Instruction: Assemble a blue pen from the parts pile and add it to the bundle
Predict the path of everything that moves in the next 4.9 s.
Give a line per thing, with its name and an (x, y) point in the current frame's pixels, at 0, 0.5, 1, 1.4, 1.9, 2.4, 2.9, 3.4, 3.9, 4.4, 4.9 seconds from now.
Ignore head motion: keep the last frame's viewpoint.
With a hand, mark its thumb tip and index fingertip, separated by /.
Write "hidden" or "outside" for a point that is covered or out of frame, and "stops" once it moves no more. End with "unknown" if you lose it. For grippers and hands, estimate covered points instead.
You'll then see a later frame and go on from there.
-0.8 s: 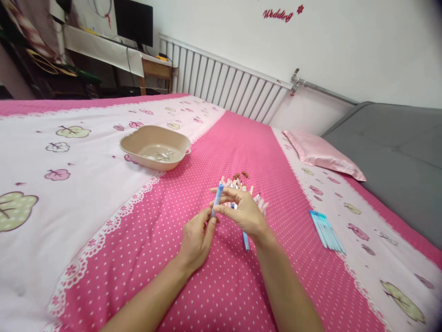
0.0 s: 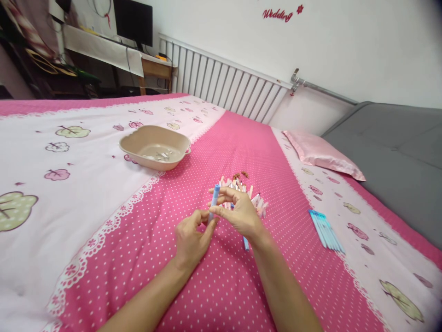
light blue pen barrel: (214, 203) (221, 202) (220, 208) (216, 209) (207, 203) (203, 202) (217, 212) (220, 215) (221, 217) (217, 199) (204, 192)
small blue pen clip cap: hidden hidden hidden hidden hidden (212, 220) (246, 186) (241, 196) (239, 199) (222, 182) (203, 169)
left hand: (214, 218)/(211, 219) (207, 208)/(221, 210) (220, 217)/(223, 220) (224, 223)/(216, 223) (213, 211)/(213, 211) (207, 210)/(211, 209) (215, 221)/(218, 220) (217, 223)/(220, 222) (217, 224)/(220, 222) (214, 215)/(218, 212) (204, 208)/(211, 204)
right hand: (208, 208)/(209, 192) (220, 201)/(218, 184) (217, 206)/(213, 189) (211, 208)/(211, 195) (219, 194)/(216, 187) (212, 225)/(208, 223) (245, 190)/(244, 183) (244, 197)/(242, 189) (241, 198)/(237, 192) (234, 203)/(234, 199) (198, 226)/(204, 221)

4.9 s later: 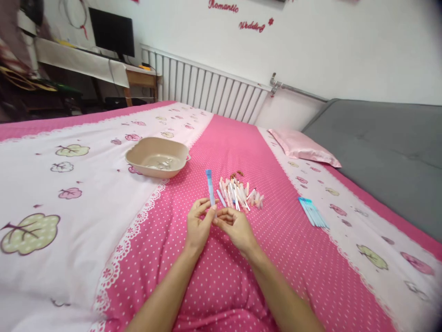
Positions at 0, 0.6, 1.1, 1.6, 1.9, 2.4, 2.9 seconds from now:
light blue pen barrel: (211, 192) (302, 207) (313, 211) (309, 208) (308, 207) (306, 204) (310, 208)
small blue pen clip cap: (209, 172) (303, 190) (310, 197) (307, 196) (305, 196) (302, 194) (306, 198)
left hand: (214, 205)/(218, 201) (225, 235)/(218, 219) (224, 239)/(217, 221) stops
right hand: (211, 220)/(214, 216) (300, 223)/(299, 224) (320, 224)/(322, 225) (312, 220)/(315, 221) (310, 218)/(314, 218) stops

